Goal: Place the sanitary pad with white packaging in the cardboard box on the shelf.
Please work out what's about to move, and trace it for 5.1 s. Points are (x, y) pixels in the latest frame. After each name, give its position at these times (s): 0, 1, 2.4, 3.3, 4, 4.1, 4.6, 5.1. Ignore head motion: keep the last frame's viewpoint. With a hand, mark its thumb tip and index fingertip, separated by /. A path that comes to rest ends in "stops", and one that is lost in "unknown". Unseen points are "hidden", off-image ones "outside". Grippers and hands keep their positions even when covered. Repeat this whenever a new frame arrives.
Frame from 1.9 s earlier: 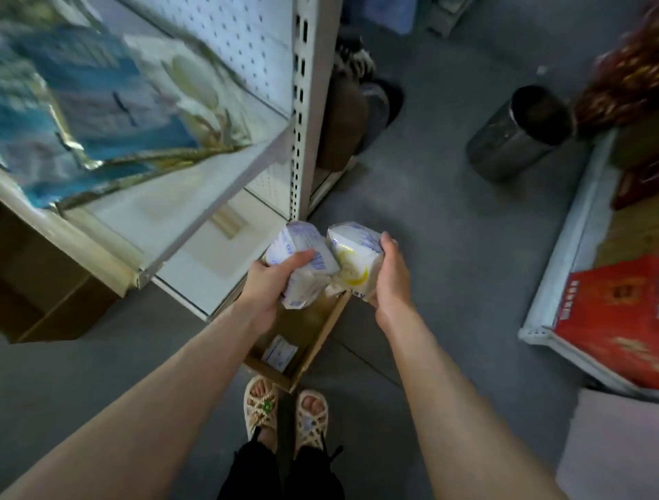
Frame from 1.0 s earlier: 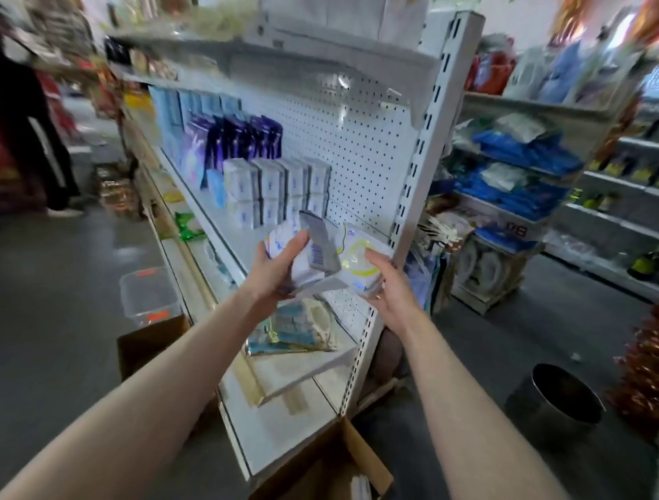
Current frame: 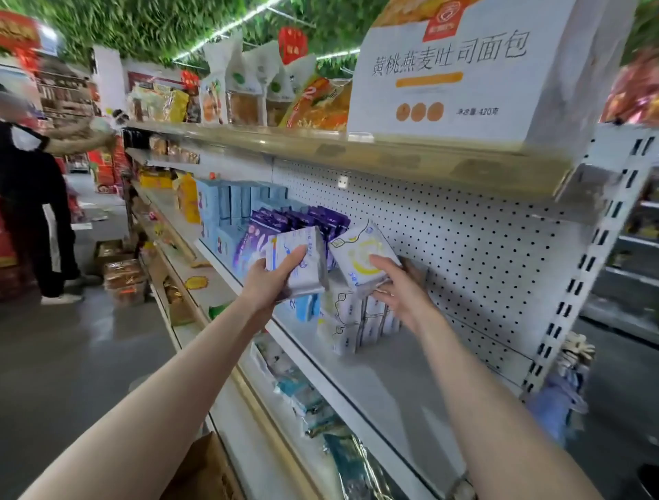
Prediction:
white sanitary pad pack: (364, 257) (315, 195) (331, 201) (345, 212) (293, 182) stops
white sanitary pad pack: (299, 262) (335, 216) (354, 223) (356, 232) (355, 231) (357, 234) (361, 232) (363, 230)
left hand: (307, 244)/(295, 253) (335, 214)/(334, 210) (356, 224)/(352, 222) (354, 231)/(354, 231) (355, 232)/(358, 231) (357, 233)/(364, 228) (359, 225)/(366, 225) (358, 227)/(365, 226)
right hand: (366, 259)/(374, 257) (369, 206)/(383, 224) (399, 244)/(417, 246) (403, 255)/(427, 258) (385, 228)/(386, 238) (382, 229)/(380, 239) (376, 231)/(390, 237) (379, 233)/(389, 230)

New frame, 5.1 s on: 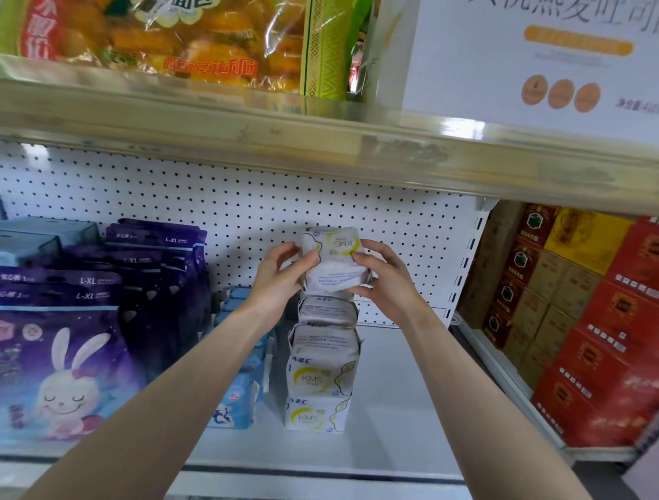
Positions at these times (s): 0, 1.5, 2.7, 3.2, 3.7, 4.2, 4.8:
white sanitary pad pack: (336, 260) (328, 255) (334, 268) (333, 268) (323, 270) (323, 270) hidden
left hand: (315, 255)/(304, 247) (318, 252)/(305, 243) (314, 257)/(310, 247) (307, 257)/(298, 247) (345, 274)/(336, 252) (484, 304)/(466, 276) (634, 336)/(593, 318)
right hand: (354, 255)/(357, 245) (349, 256)/(349, 259) (351, 271)/(354, 260) (355, 266)/(363, 260) (397, 274)/(401, 266) (558, 304)/(548, 295) outside/(649, 335)

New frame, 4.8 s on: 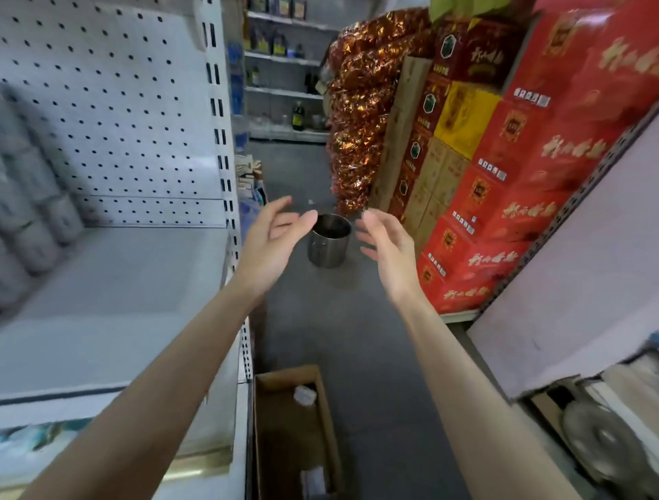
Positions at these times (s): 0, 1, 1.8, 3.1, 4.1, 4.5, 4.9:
white sanitary pad pack: (305, 395) (305, 395) (305, 395) (300, 405) (305, 331) (294, 260) (271, 210)
white sanitary pad pack: (313, 481) (313, 481) (313, 481) (315, 481) (316, 358) (335, 284) (326, 235)
left hand: (311, 211)/(296, 195) (302, 281)/(288, 288) (302, 438)/(291, 455) (314, 460)/(304, 481) (306, 349)/(305, 357) (329, 273)/(313, 284) (312, 234)/(280, 237)
right hand: (364, 214)/(362, 211) (325, 273)/(323, 277) (304, 392)/(306, 393) (298, 414)/(300, 394) (315, 323)/(310, 320) (319, 255)/(318, 253) (312, 216)/(286, 201)

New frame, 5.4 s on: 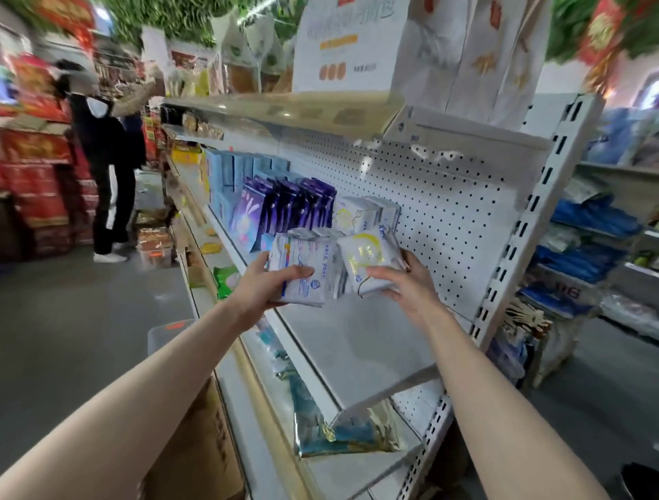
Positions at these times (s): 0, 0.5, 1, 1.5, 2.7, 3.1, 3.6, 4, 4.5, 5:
white sanitary pad pack: (372, 261) (315, 212) (309, 189) (305, 191) (298, 197) (266, 163) stops
white sanitary pad pack: (304, 269) (246, 207) (262, 179) (274, 182) (276, 190) (269, 187) (273, 187) (264, 180) (266, 180) (269, 182)
left hand: (313, 275)/(293, 257) (258, 209)/(251, 209) (270, 187)/(268, 183) (276, 182)/(283, 185) (274, 189)/(284, 192) (264, 182)/(283, 187) (268, 180)/(281, 170) (257, 169)/(272, 174) (258, 177)/(272, 177) (264, 174)/(281, 180)
right hand: (362, 272)/(377, 250) (316, 221)/(334, 211) (315, 200)/(330, 192) (313, 199)/(336, 195) (314, 206)/(349, 205) (292, 181)/(300, 194) (278, 181)/(286, 188) (257, 175)/(281, 179) (258, 178)/(286, 171) (259, 182)/(274, 189)

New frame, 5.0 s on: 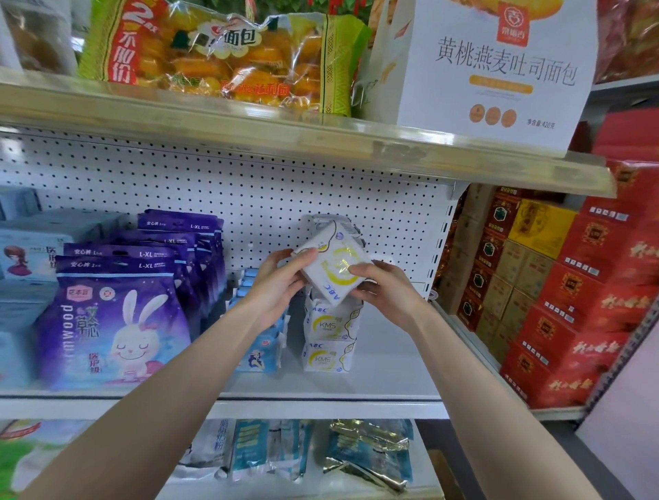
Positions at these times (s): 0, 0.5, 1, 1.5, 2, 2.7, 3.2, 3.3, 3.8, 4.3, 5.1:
white sanitary pad pack: (334, 263) (335, 259) (340, 267) (340, 275) stops
left hand: (314, 255)/(303, 251) (321, 258)/(311, 248) (324, 256)/(320, 248) (322, 262)/(318, 255) (321, 261)/(318, 258) (314, 267)/(326, 284) (315, 272)/(332, 290) stops
right hand: (348, 270)/(346, 268) (355, 255)/(359, 249) (360, 268)/(360, 263) (361, 274)/(359, 267) (364, 276)/(360, 272) (367, 272)/(367, 282) (367, 277)/(343, 292) (367, 277)/(346, 293) (363, 273)/(341, 285) (363, 274)/(340, 283) (363, 276)/(345, 291)

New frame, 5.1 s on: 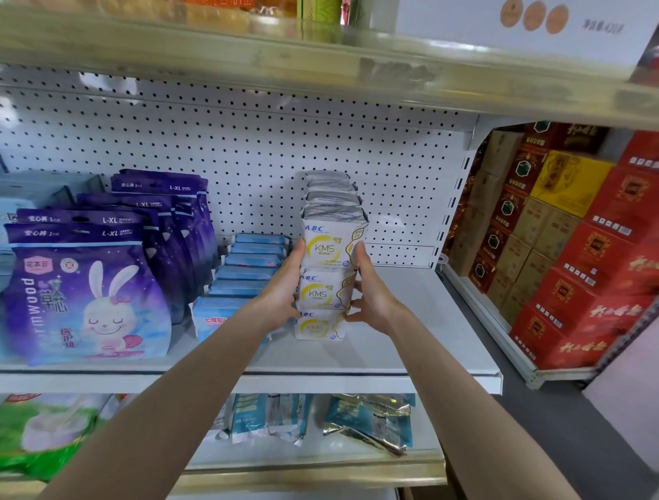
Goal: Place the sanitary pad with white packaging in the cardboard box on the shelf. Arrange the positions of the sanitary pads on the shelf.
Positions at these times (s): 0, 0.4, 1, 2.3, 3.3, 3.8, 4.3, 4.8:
small light blue pad pack: (218, 318) (218, 318) (218, 318) (218, 318) (218, 318) (223, 320) (232, 313) (234, 311)
left hand: (301, 237)/(322, 256) (304, 254)/(298, 254) (308, 251)/(301, 240) (300, 245)/(286, 235) (199, 346)/(195, 334) (200, 322)/(198, 306) (207, 307)/(204, 295) (210, 307)/(208, 294)
right hand: (359, 242)/(338, 259) (357, 245)/(353, 252) (355, 241)/(349, 240) (362, 241)/(373, 238) (264, 336)/(283, 323) (245, 311)/(271, 300) (257, 303)/(269, 292) (259, 301)/(270, 289)

